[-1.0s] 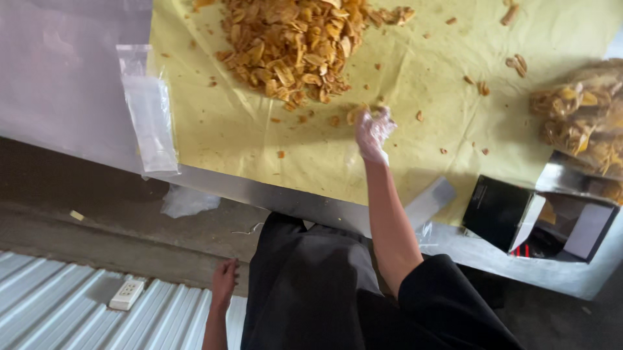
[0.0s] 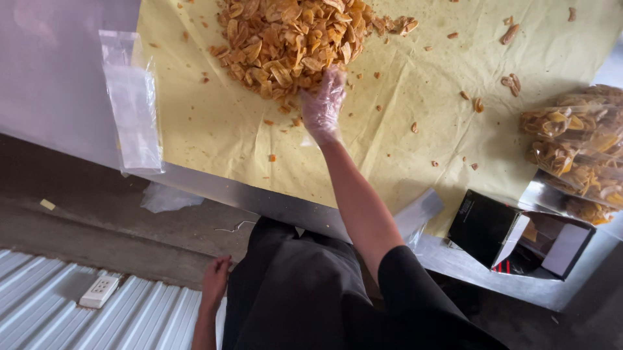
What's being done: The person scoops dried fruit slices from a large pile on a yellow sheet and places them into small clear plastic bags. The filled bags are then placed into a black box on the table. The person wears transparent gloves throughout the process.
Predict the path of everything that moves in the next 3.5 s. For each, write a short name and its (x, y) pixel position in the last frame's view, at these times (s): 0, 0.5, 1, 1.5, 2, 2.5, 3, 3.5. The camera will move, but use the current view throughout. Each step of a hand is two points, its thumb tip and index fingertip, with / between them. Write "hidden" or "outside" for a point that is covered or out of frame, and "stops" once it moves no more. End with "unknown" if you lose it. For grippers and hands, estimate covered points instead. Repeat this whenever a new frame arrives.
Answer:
small handful of dried fruit slices: (326, 82) (362, 112) (591, 260) (585, 254) (584, 247) hidden hidden hidden
left hand: (227, 258)/(230, 255) (249, 261)/(252, 254) (279, 236)/(278, 232) (292, 241)/(288, 238) (293, 244)/(288, 241) (290, 241)/(287, 237) (294, 246)/(287, 241) (300, 248)/(293, 242)
right hand: (304, 94)/(324, 67) (362, 105)/(364, 99) (604, 250)/(607, 248) (572, 248)/(582, 247) (572, 245)/(579, 242) (577, 246)/(582, 241) (600, 259)/(602, 256) (618, 270)/(618, 264)

